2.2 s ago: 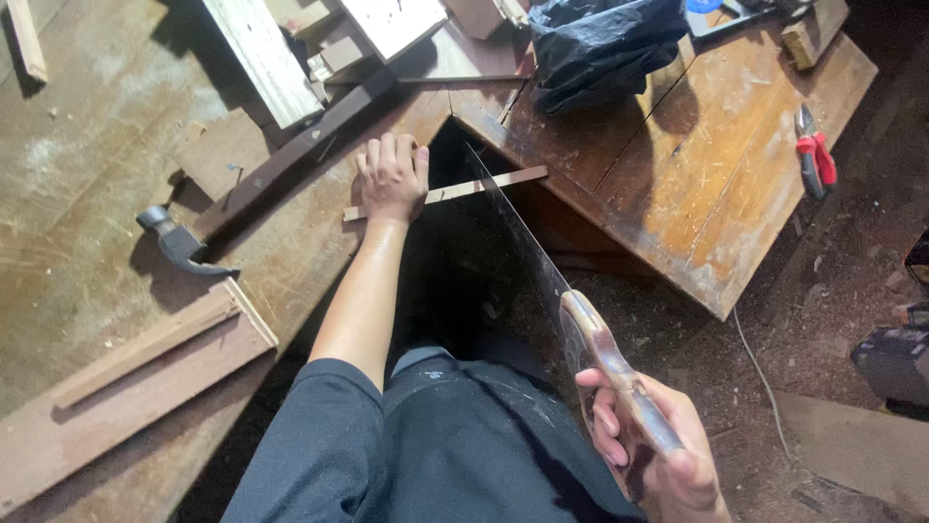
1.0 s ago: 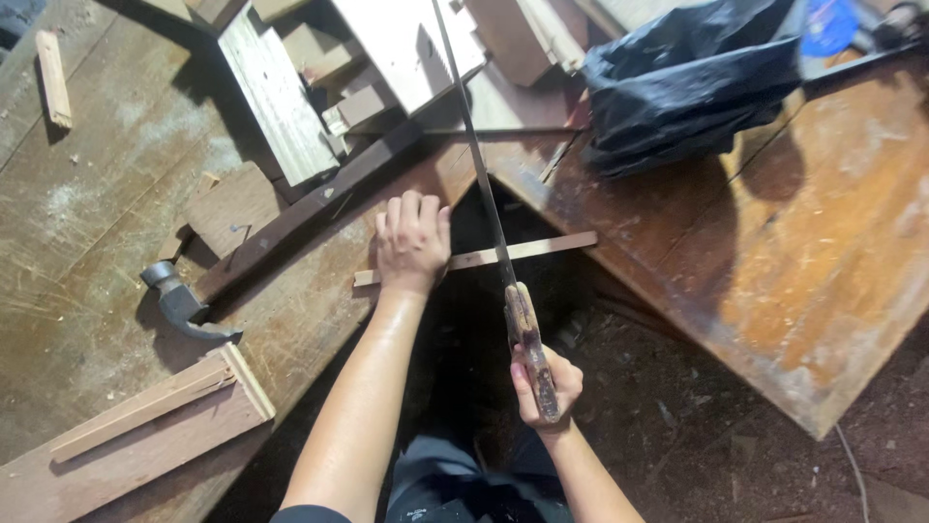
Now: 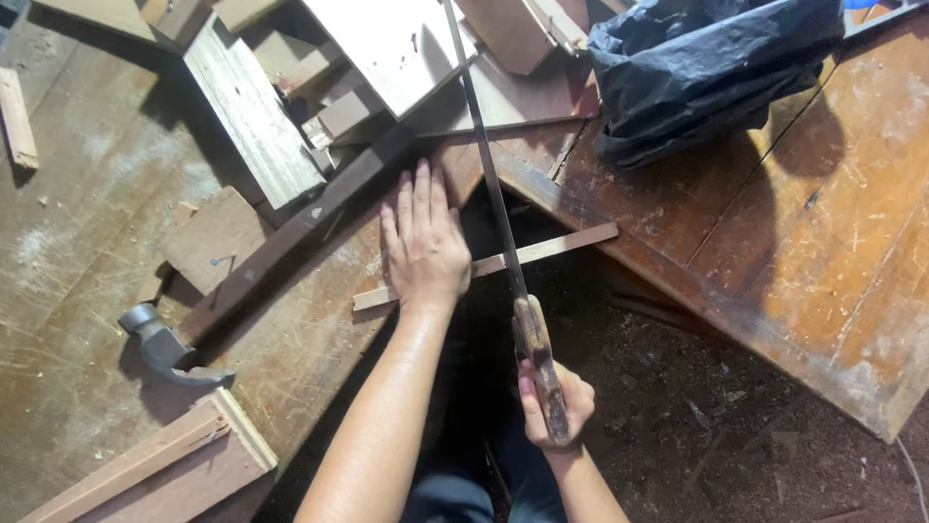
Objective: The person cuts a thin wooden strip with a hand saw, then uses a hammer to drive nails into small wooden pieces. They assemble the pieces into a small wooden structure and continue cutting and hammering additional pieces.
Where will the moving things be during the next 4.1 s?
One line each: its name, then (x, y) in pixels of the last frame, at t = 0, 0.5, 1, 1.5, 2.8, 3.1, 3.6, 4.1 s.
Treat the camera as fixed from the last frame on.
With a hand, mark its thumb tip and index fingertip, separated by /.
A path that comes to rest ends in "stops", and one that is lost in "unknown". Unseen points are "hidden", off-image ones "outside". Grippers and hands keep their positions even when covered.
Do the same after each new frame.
hand saw with wooden handle: (509, 254) (521, 248) (515, 255) (518, 254) (521, 275) (523, 269) (517, 258) (520, 246)
left hand: (452, 212)/(432, 168) (462, 208)/(448, 163) (495, 280)/(475, 257) (499, 283)/(466, 273) (494, 272)/(463, 273) (497, 267)/(468, 268) (493, 265)/(465, 268) (497, 274)/(468, 275)
right hand: (530, 383)/(535, 365) (538, 382)/(535, 367) (538, 382)/(537, 367) (544, 383)/(543, 365) (541, 404)/(542, 392) (538, 393)/(541, 381) (533, 383)/(534, 368) (535, 381)/(535, 367)

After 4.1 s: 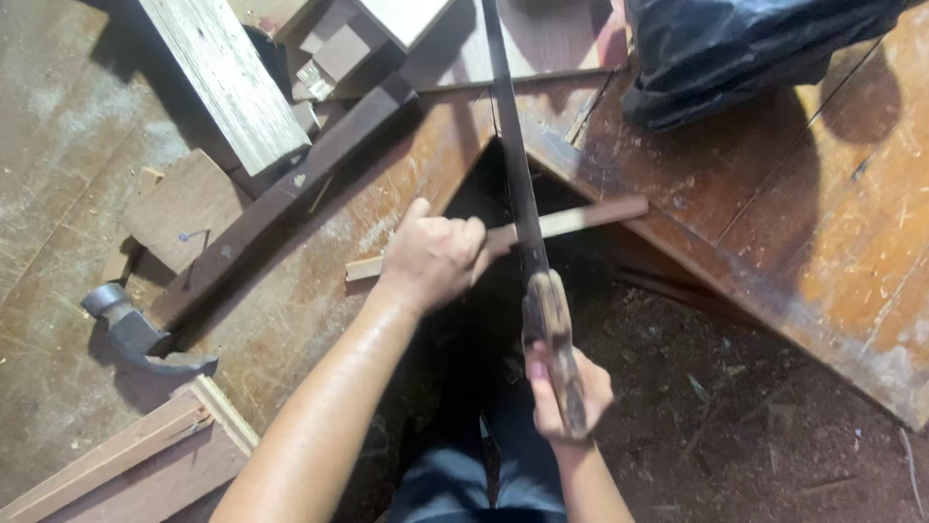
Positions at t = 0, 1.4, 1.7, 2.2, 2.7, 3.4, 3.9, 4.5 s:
hand saw with wooden handle: (527, 221) (526, 247) (532, 286) (542, 309) (544, 313) (538, 269) (543, 291) (537, 277)
left hand: (501, 254)/(468, 254) (482, 249)/(466, 250) (501, 258)/(467, 256) (502, 249)/(470, 247) (504, 251)/(469, 249) (502, 251)/(469, 248) (506, 250)/(471, 250) (500, 258)/(470, 253)
right hand: (539, 370)/(540, 355) (539, 388)/(542, 379) (544, 433)/(545, 424) (562, 456)/(564, 440) (557, 450)/(558, 439) (550, 409)/(550, 397) (555, 427)/(551, 420) (540, 409)/(538, 399)

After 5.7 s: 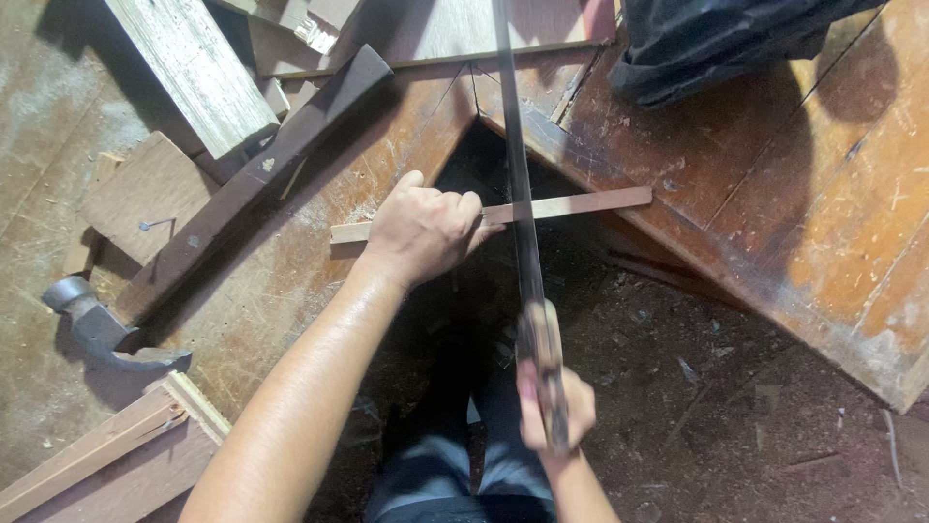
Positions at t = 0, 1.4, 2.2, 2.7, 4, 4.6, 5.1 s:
hand saw with wooden handle: (525, 247) (521, 278) (527, 226) (531, 237) (517, 295) (517, 239) (528, 249)
left hand: (494, 229)/(459, 227) (491, 227)/(462, 221) (490, 217)/(466, 223) (493, 216)/(467, 219) (472, 227)/(441, 216) (474, 233)/(454, 229) (463, 211)/(455, 203)
right hand: (529, 386)/(529, 377) (528, 410)/(531, 403) (531, 372)/(532, 372) (533, 380)/(537, 387) (528, 434)/(532, 417) (508, 372)/(508, 353) (516, 391)/(518, 373)

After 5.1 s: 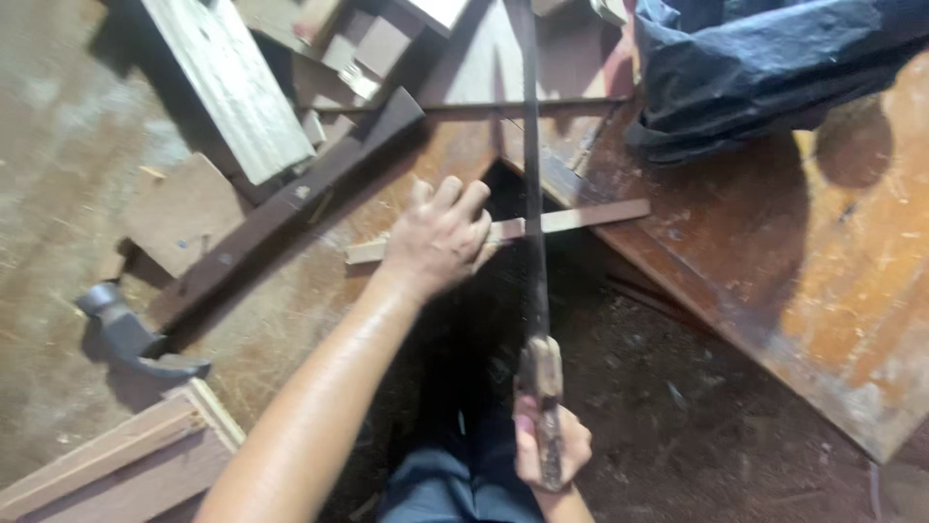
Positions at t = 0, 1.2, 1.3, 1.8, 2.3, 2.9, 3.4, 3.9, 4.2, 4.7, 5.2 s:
hand saw with wooden handle: (536, 276) (533, 256) (531, 241) (539, 305) (526, 234) (537, 300) (582, 323) (663, 276) (698, 114) (635, 56) (655, 9)
thin wooden strip: (499, 231) (499, 234) (496, 232) (496, 218) (491, 230) (494, 214) (493, 209) (495, 220) (462, 251) (572, 237) (647, 248)
left hand: (476, 236)/(469, 228) (493, 245)/(471, 234) (485, 237)/(466, 235) (496, 228)/(462, 221) (492, 236)/(468, 233) (494, 233)/(467, 219) (496, 225)/(477, 201) (482, 243)/(465, 241) (446, 274)/(437, 264) (577, 267)/(545, 257) (651, 275)/(606, 248)
right hand: (518, 413)/(520, 395) (534, 397)/(534, 388) (532, 379)/(528, 366) (541, 450)/(544, 431) (526, 384)/(527, 377) (549, 447)/(549, 431) (584, 479)/(587, 463) (683, 447)/(699, 429) (737, 296)/(750, 270) (705, 261)/(704, 248) (889, 303)/outside

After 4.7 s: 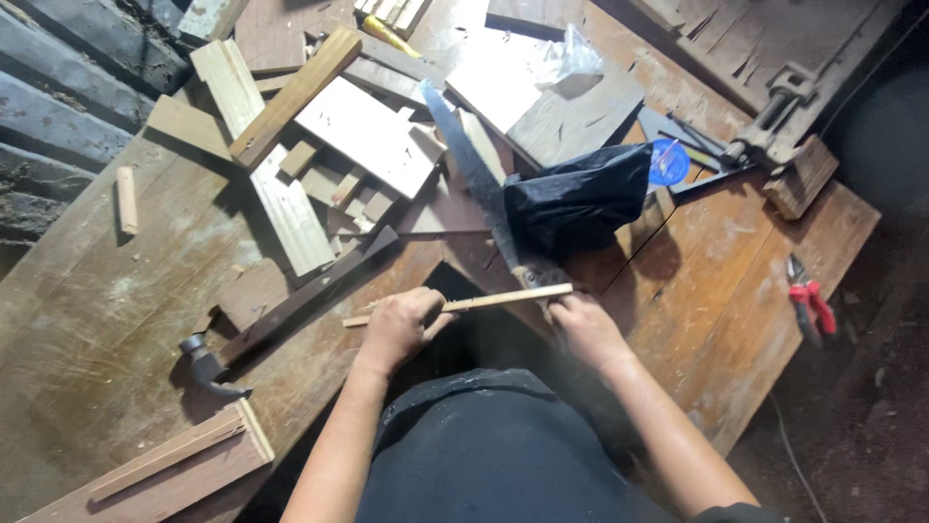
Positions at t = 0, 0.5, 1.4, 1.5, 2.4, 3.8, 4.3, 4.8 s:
hand saw with wooden handle: (493, 211) (493, 188) stops
thin wooden strip: (459, 305) (498, 286) (388, 263) (387, 262) (386, 271) (386, 303) (320, 331) (320, 331)
claw hammer with dark handle: (290, 312) (290, 312) (290, 312) (290, 312) (290, 312) (290, 312) (282, 324) (319, 333)
left hand: (451, 316)/(435, 312) (483, 316)/(466, 305) (412, 292)/(412, 292) (408, 291)/(408, 291) (402, 300)/(391, 297) (407, 355)/(393, 329) (348, 359)/(329, 334) (379, 358)/(380, 344)
right hand: (555, 322)/(552, 314) (550, 309)/(555, 269) (464, 283)/(490, 285) (464, 282)/(489, 288) (446, 301)/(479, 309) (398, 318)/(384, 308) (325, 310)/(314, 288) (388, 357)/(378, 331)

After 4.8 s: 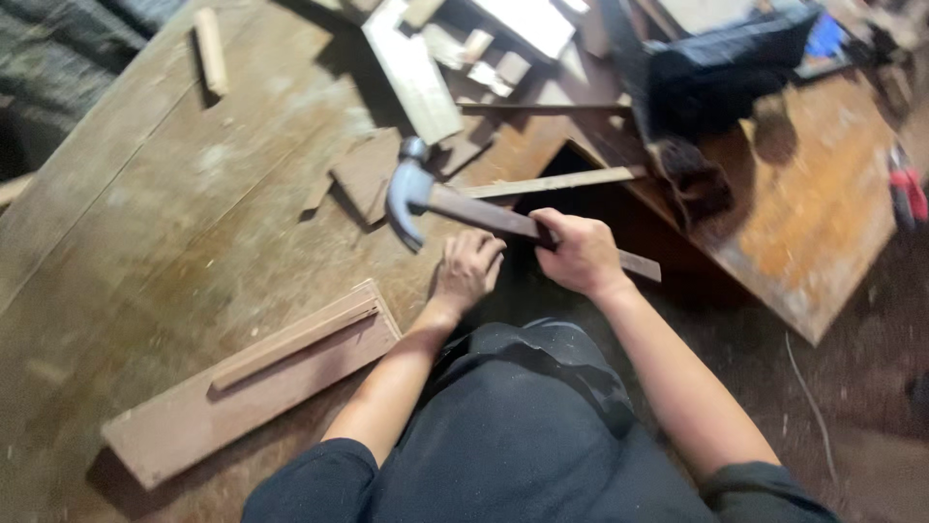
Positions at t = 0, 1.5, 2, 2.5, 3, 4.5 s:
thin wooden strip: (552, 182) (554, 157) (571, 154) (561, 144) (520, 175) (562, 206)
claw hammer with dark handle: (493, 218) (623, 194) (592, 250) (617, 225) (581, 209) (407, 261)
left hand: (500, 259)/(502, 245) (502, 146)/(498, 126) (522, 145)/(522, 122) (518, 152)/(509, 139) (492, 205)/(486, 187) (490, 250)/(482, 228)
right hand: (541, 249)/(535, 222) (627, 216)/(633, 212) (596, 252)/(601, 245) (618, 236)/(625, 230) (582, 223)/(597, 204) (516, 221)/(522, 184)

